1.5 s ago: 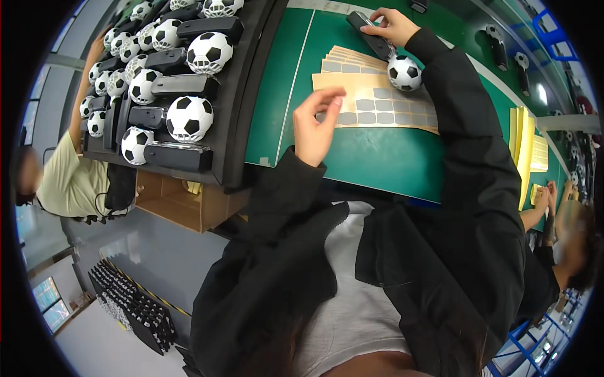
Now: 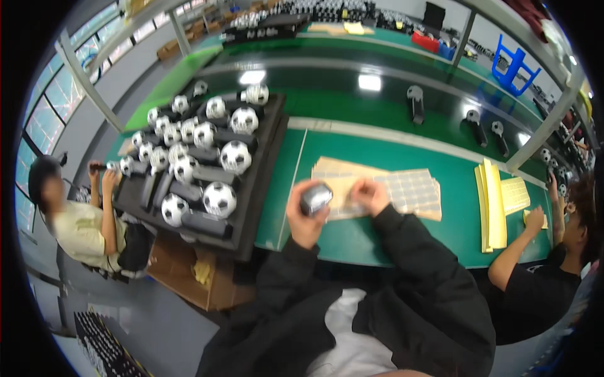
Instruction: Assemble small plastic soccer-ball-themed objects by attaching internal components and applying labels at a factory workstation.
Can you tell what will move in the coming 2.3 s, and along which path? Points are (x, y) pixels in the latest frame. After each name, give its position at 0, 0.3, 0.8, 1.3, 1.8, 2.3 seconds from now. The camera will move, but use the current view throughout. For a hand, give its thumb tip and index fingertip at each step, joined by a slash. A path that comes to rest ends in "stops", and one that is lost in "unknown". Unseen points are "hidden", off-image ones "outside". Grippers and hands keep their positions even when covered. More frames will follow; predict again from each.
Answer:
black plastic soccer-ball toy: (315, 199) (338, 197) (332, 198) (341, 212) stops
gray adhesive label: hidden (341, 170) (346, 192) (348, 207) stops
left hand: (331, 207)/(316, 183) (349, 206)/(335, 170) (349, 209)/(334, 183) (361, 224)/(347, 196) stops
right hand: (352, 198)/(354, 193) (340, 168)/(341, 157) (347, 179)/(351, 183) (346, 199)/(356, 202) stops

